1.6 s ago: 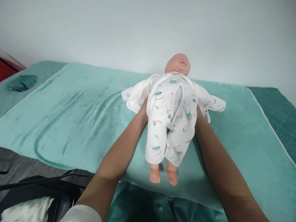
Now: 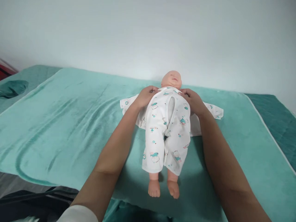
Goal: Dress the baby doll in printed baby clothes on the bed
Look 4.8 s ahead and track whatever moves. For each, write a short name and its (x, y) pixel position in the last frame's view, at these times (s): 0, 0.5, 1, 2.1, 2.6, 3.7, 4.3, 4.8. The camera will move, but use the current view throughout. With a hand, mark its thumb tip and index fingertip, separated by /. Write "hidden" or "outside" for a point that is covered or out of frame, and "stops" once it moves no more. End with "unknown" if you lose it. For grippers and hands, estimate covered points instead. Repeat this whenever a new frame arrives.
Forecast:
baby doll: (168, 117) (168, 117) (168, 117) (167, 135) (169, 126) (169, 123) (170, 133) (170, 127)
printed baby pants: (167, 129) (168, 129) (168, 130) (166, 144) (167, 137) (167, 134) (168, 146) (167, 139)
left hand: (160, 91)/(157, 95) (155, 96)/(159, 92) (149, 125)/(151, 117) (141, 131)/(147, 127) (142, 130)/(147, 127) stops
right hand: (179, 93)/(182, 97) (185, 98)/(180, 94) (190, 141)/(192, 127) (162, 192)/(156, 188) (178, 174)/(176, 167) (178, 171)/(173, 169) (177, 199)/(179, 198) (159, 180)/(158, 181)

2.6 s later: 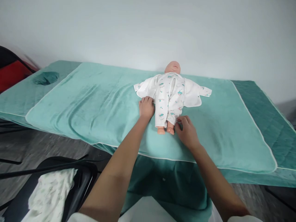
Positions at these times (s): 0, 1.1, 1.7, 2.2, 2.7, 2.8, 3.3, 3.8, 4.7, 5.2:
left hand: (151, 103)/(154, 102) (151, 103)/(153, 102) (151, 103)/(153, 102) (151, 103)/(153, 102) (151, 103)/(153, 102) (151, 102)/(153, 102) (161, 107)/(162, 101) (162, 104)/(163, 99) (153, 109)/(153, 111) (149, 102)/(149, 104)
right hand: (177, 124)/(175, 121) (177, 125)/(173, 123) (176, 131)/(177, 130) (165, 126)/(164, 127) (165, 129)/(167, 127) (167, 129)/(169, 129) (185, 109)/(180, 104) (175, 106)/(173, 104) (177, 111)/(178, 113) (194, 109)/(192, 106)

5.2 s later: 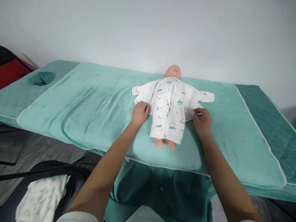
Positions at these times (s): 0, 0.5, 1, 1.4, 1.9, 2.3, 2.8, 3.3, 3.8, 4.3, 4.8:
left hand: (148, 106)/(149, 108) (137, 102)/(138, 100) (138, 100)/(137, 101) (140, 95)/(139, 98) (170, 103)/(171, 106) (169, 79)/(170, 80) (174, 75)/(173, 76) (173, 76)/(172, 76) (172, 80)/(172, 76) (170, 82)/(172, 77) (166, 80)/(173, 80)
right hand: (196, 115)/(193, 112) (200, 97)/(202, 100) (184, 91)/(184, 95) (178, 82)/(177, 83) (178, 82)/(176, 81) (177, 80)/(175, 80) (176, 78)/(175, 76) (173, 79)/(173, 77) (172, 82)/(172, 79) (173, 82)/(174, 82) (175, 81)/(172, 82)

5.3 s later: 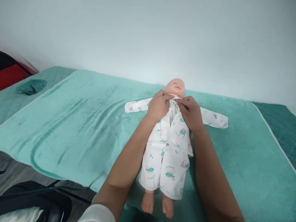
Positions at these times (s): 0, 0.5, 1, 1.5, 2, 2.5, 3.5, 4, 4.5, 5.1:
left hand: (167, 99)/(175, 98) (166, 106)/(173, 104) (170, 110)/(170, 111) (173, 108)/(172, 110) (172, 109)/(174, 112) (173, 111)/(173, 115) (169, 127)/(169, 127) (171, 124)/(169, 124) (171, 125)/(169, 125) (171, 128)/(169, 126)
right hand: (178, 103)/(173, 101) (170, 113)/(173, 101) (173, 114)/(178, 113) (179, 110)/(179, 112) (173, 114)/(175, 111) (171, 116)/(173, 113) (174, 126)/(177, 131) (172, 122)/(173, 126) (173, 121)/(172, 129) (172, 121)/(175, 126)

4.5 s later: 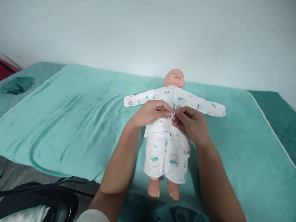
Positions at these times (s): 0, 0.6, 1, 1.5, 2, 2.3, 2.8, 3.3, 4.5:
left hand: (173, 115)/(171, 115) (173, 117)/(171, 116) (168, 115)/(171, 113) (170, 119)/(171, 119) (155, 97)/(160, 95) (139, 106)/(139, 95) (128, 106)/(128, 96) (124, 103)/(126, 95) (146, 143)/(149, 130)
right hand: (175, 110)/(174, 118) (174, 110)/(177, 115) (173, 110)/(175, 115) (175, 110)/(177, 112) (175, 111)/(177, 98) (177, 138)/(180, 121) (219, 113)/(225, 110) (226, 118)/(229, 114) (189, 162)/(193, 148)

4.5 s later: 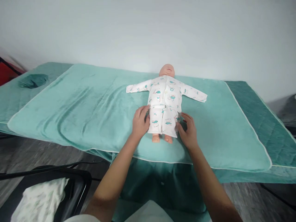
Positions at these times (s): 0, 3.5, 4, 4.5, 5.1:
left hand: (147, 115)/(149, 105) (146, 110)/(148, 113) stops

